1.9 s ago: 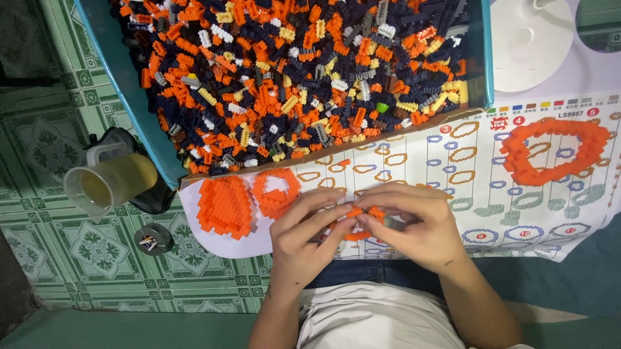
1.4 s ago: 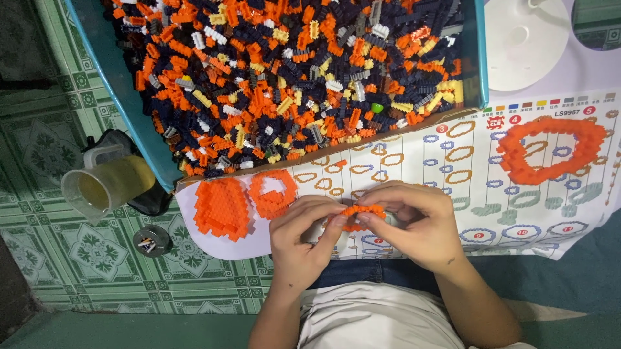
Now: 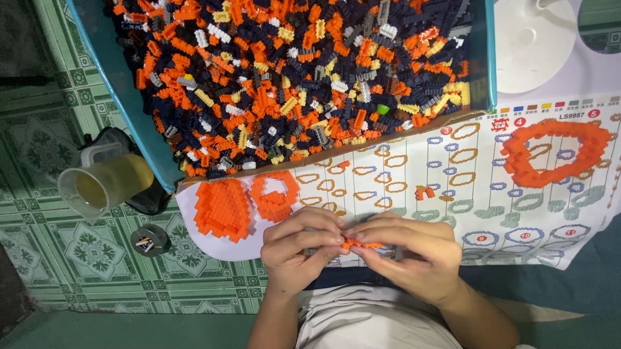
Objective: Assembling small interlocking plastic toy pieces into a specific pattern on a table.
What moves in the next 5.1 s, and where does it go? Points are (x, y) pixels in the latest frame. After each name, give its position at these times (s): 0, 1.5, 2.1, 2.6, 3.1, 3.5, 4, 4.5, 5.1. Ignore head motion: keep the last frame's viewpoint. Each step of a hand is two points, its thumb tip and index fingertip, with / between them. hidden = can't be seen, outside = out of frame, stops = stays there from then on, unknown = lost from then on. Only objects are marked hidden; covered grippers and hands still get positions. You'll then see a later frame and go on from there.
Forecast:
thin orange brick ring: (359, 242) (362, 226) (347, 210) (345, 212) (347, 212) (350, 213) (357, 215) (349, 208) (352, 206)
tiny orange brick: (344, 164) (344, 164) (344, 164) (341, 163) (357, 177) (369, 189) (385, 203) (378, 207) (369, 212)
left hand: (349, 248)/(339, 240) (342, 230)/(337, 216) (338, 209)/(334, 199) (335, 209)/(335, 199) (337, 210)/(336, 200) (337, 210)/(336, 202) (346, 209)/(348, 197) (370, 224)/(358, 210) (365, 228)/(366, 215)
right hand: (354, 257)/(360, 240) (368, 236)/(362, 208) (365, 210)/(361, 196) (358, 177)/(346, 159) (371, 220)/(369, 208) (380, 220)/(377, 207) (397, 218)/(397, 206) (405, 216)/(405, 202) (380, 223)/(378, 212)

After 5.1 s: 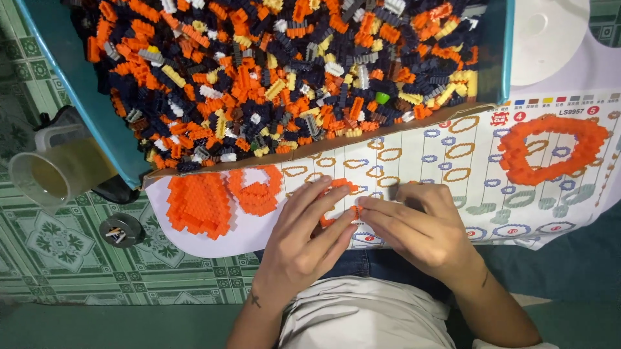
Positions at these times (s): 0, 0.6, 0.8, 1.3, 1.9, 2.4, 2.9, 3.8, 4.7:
thin orange brick ring: (339, 204) (337, 204) (337, 205) (337, 205) (335, 206) (345, 205) (363, 201) (357, 210) (363, 218)
small orange brick: hidden hidden hidden hidden hidden hidden hidden (302, 125) (367, 199)
left hand: (352, 227)/(354, 213) (350, 228)/(352, 214) (350, 229)/(353, 214) (350, 228)/(353, 213) (349, 228)/(352, 213) (351, 230)/(355, 213) (360, 238)/(358, 221) (335, 210)/(329, 191) (345, 214)/(339, 197)
right hand: (368, 221)/(366, 210) (367, 218)/(365, 210) (367, 217)/(365, 209) (365, 221)/(363, 210) (366, 226)/(360, 209) (421, 200)/(419, 187) (419, 199)/(429, 174) (344, 156)/(318, 121) (380, 217)/(376, 205)

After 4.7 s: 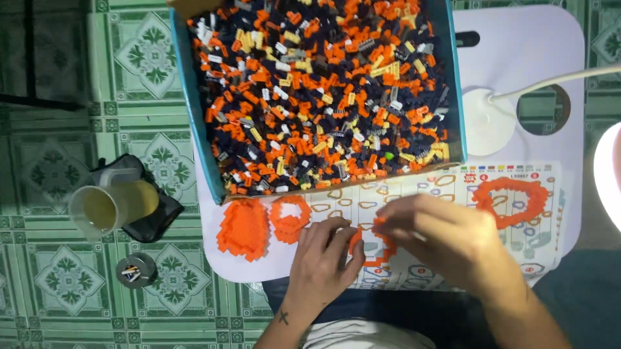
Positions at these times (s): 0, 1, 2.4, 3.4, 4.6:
small orange brick: (379, 221) (363, 225) (376, 223) stops
left hand: (357, 243)/(354, 229) (359, 238)/(358, 225) (367, 229)/(372, 218) stops
right hand: (387, 234)/(385, 223) (376, 238)/(370, 226) (382, 238)/(383, 223) stops

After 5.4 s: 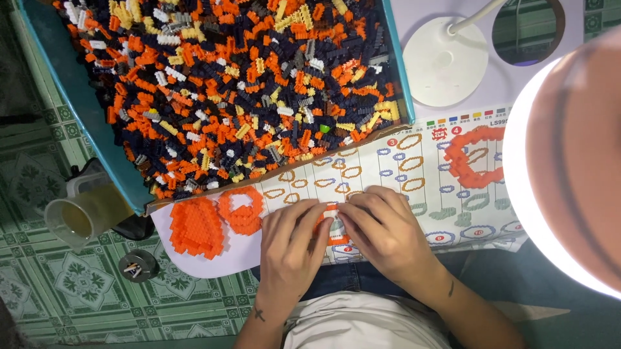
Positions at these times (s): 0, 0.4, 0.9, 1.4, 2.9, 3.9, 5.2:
thin orange brick ring: (336, 224) (332, 225) (328, 227) (332, 226) (236, 249) (232, 252) (232, 252)
small round orange brick assembly: (241, 209) (241, 209) (241, 209) (236, 215) (238, 246) (231, 252) (231, 252)
left hand: (329, 222)/(325, 203) (327, 223)/(326, 208) (257, 234)/(252, 230) (223, 190)/(210, 194) (252, 268)/(221, 247) (302, 297)/(300, 292) (147, 198)/(138, 180)
right hand: (344, 222)/(341, 207) (343, 222)/(339, 206) (338, 224)/(333, 205) (323, 242)/(317, 201) (249, 274)/(247, 252) (319, 251)/(308, 227) (388, 215)/(373, 195)

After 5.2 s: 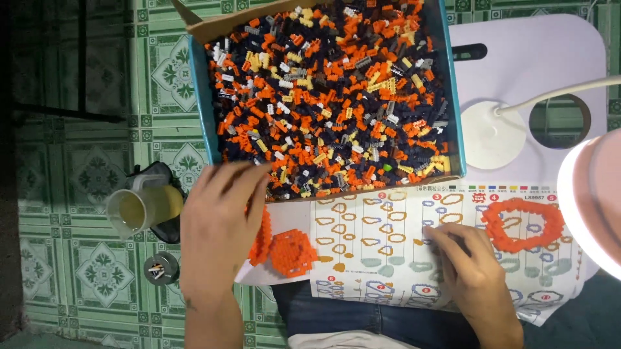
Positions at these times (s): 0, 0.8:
left hand: (266, 181)/(267, 165) (292, 220)/(288, 213)
right hand: (439, 254)/(430, 231) (424, 267)/(424, 257)

